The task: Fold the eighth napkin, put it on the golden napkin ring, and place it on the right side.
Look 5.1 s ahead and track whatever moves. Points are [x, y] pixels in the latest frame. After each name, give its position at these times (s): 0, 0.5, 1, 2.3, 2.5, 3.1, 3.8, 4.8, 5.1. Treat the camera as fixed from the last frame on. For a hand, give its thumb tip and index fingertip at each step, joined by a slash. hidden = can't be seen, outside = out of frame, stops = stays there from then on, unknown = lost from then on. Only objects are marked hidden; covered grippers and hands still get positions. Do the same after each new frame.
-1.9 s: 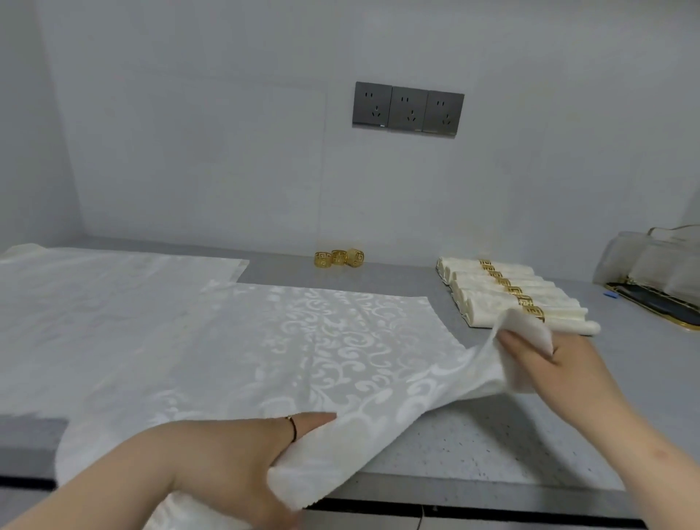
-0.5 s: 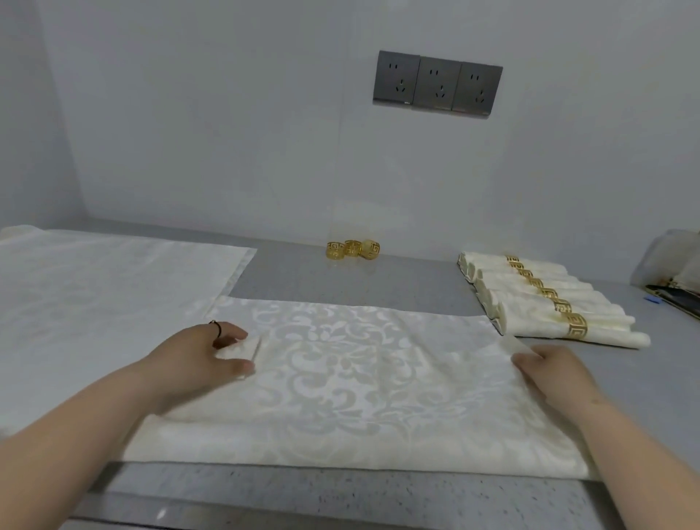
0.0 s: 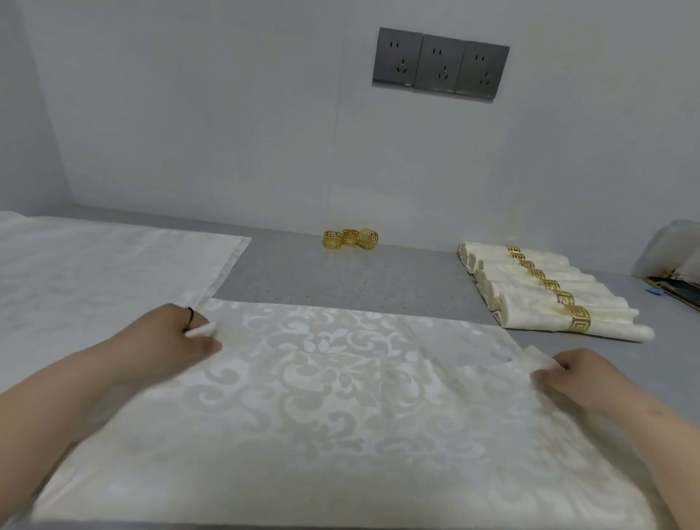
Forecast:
white damask napkin: [350, 404] [342, 389] [344, 381] [356, 370] [354, 371] [371, 378] [345, 385] [420, 378] [430, 381]
left hand: [216, 337]/[201, 348] [205, 303]/[197, 316] [223, 282]/[212, 285] [248, 350]/[224, 319] [204, 350]/[172, 334] [180, 363]/[134, 369] [256, 237]/[234, 222] [390, 441]/[376, 427] [385, 474]/[402, 380]
right hand: [537, 375]/[557, 392] [505, 325]/[515, 343] [506, 324]/[509, 335] [435, 384]/[441, 349] [434, 382]/[441, 348] [441, 393]/[451, 360] [360, 386]/[380, 386] [490, 379]/[488, 394] [505, 376]/[492, 375]

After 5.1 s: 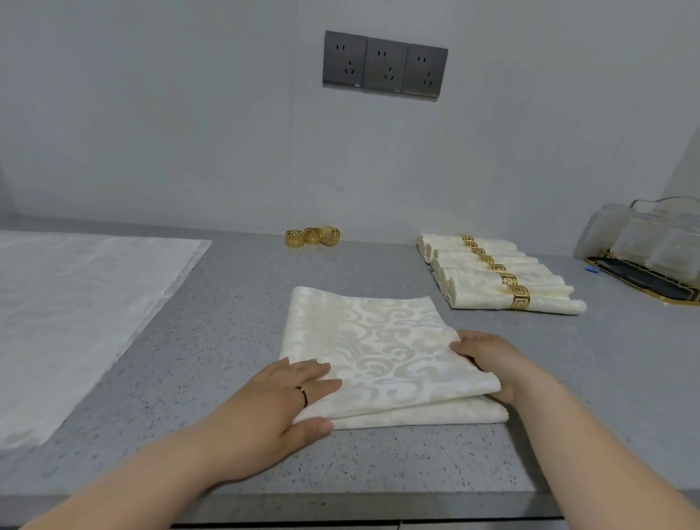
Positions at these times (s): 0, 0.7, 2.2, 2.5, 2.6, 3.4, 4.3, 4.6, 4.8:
white damask napkin: [377, 358] [370, 360] [371, 349] [369, 351] [362, 353] [332, 355] [324, 352] stops
left hand: [319, 436]/[351, 359] [339, 417]/[356, 354] [400, 427]/[414, 368] [291, 434]/[313, 421] [301, 360]/[320, 354] [272, 408]/[266, 432] [241, 355]/[231, 373] [241, 359]/[227, 374] [244, 372]/[233, 358]
right hand: [450, 350]/[438, 350] [411, 318]/[399, 298] [393, 357]/[398, 329] [393, 355]/[398, 351] [391, 366]/[388, 360] [346, 462]/[327, 386] [412, 358]/[418, 379] [402, 349]/[412, 367] [396, 350]/[396, 352]

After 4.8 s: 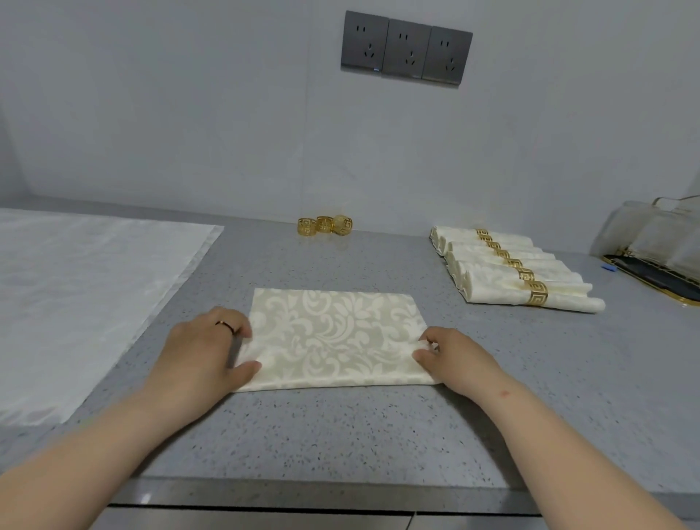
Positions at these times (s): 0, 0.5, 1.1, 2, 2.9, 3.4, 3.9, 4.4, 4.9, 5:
white damask napkin: [336, 339] [333, 339] [335, 322] [327, 316] [326, 333] [323, 335] [320, 333] [315, 326] stops
left hand: [261, 359]/[251, 344] [273, 349]/[259, 377] [256, 342]/[244, 341] [253, 309]/[259, 287] [257, 296]/[249, 270] [311, 330]/[305, 329] [309, 323]/[311, 343] [375, 343]/[370, 319] [404, 325]/[399, 296] [412, 330]/[408, 304]
right hand: [412, 342]/[412, 345] [409, 359]/[412, 374] [418, 338]/[406, 341] [403, 322]/[394, 312] [405, 322]/[401, 319] [396, 322]/[395, 321] [378, 353]/[375, 331] [389, 329]/[388, 326] [393, 324]/[392, 322] [390, 325]/[395, 322]

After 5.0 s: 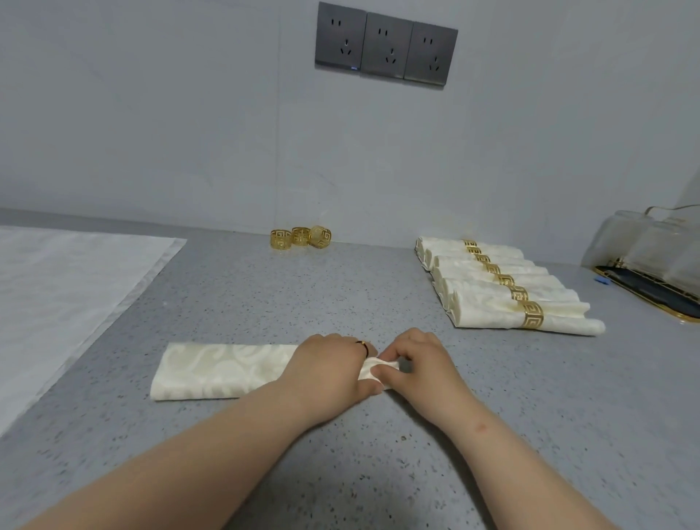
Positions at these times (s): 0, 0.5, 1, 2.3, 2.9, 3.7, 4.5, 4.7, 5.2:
white damask napkin: [273, 369] [189, 343] [159, 338] [163, 334] [175, 330] [209, 339] [201, 346] [225, 340] [267, 329]
golden napkin ring: [319, 237] [319, 237] [319, 237] [312, 298] [323, 309] [313, 317] [304, 329] [298, 328] [286, 325]
left hand: [392, 369]/[388, 335] [305, 309]/[298, 307] [276, 286]/[280, 292] [264, 299]/[266, 306] [269, 301]/[291, 285] [305, 323]/[305, 318] [326, 339]/[318, 307] [320, 336]/[314, 300] [304, 328]/[301, 297]
right hand: [367, 362]/[373, 362] [373, 342]/[366, 336] [318, 251]/[322, 244] [306, 298]/[307, 297] [307, 311]/[322, 290] [305, 334]/[310, 296] [311, 325]/[306, 324] [337, 311]/[327, 308] [382, 290]/[376, 298]

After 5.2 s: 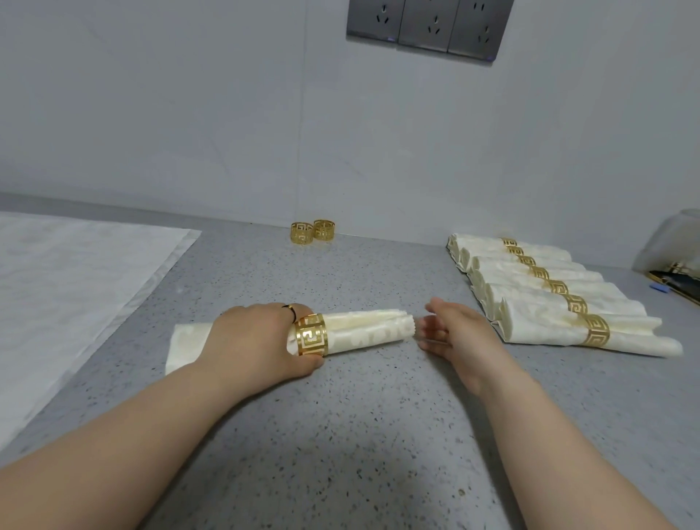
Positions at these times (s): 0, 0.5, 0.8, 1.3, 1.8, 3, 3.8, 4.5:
white damask napkin: [291, 341] [299, 341] [304, 346] [310, 351] [322, 354] [347, 358] [665, 421] [623, 357]
golden napkin ring: [312, 335] [320, 341] [325, 348] [330, 351] [337, 351] [351, 351] [643, 405] [610, 349]
left hand: [334, 342]/[330, 304] [328, 374]/[320, 338] [348, 366]/[354, 305] [356, 389]/[356, 295] [262, 299]/[249, 277] [236, 286]/[230, 324] [400, 400]/[377, 351] [391, 390]/[383, 359]
right hand: [424, 299]/[418, 308] [393, 328]/[396, 313] [399, 325]/[390, 318] [411, 303]/[417, 283] [330, 360]/[326, 316] [341, 354]/[330, 316] [631, 396]/[602, 357] [617, 355]/[594, 330]

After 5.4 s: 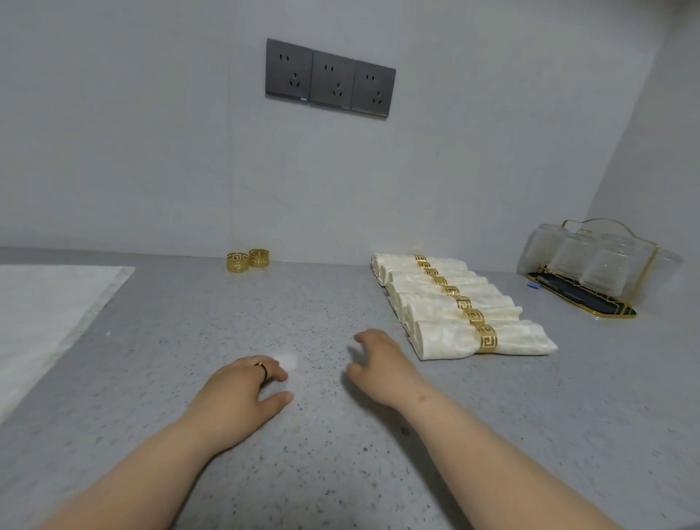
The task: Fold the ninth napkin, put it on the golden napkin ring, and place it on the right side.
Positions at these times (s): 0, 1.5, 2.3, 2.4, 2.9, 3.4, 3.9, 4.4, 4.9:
white damask napkin: [42, 317] [42, 317] outside outside outside outside outside outside [65, 450]
left hand: [302, 380]/[298, 357] outside outside outside outside outside [189, 439]/[175, 455] [200, 474]/[182, 494] outside/[178, 428]
right hand: [345, 357]/[351, 327] [320, 368]/[329, 348] [319, 373]/[328, 354] [320, 374]/[329, 355] [320, 377]/[328, 358] [319, 375]/[327, 357] [322, 371]/[326, 344] [227, 412]/[202, 399] [366, 451]/[317, 394]

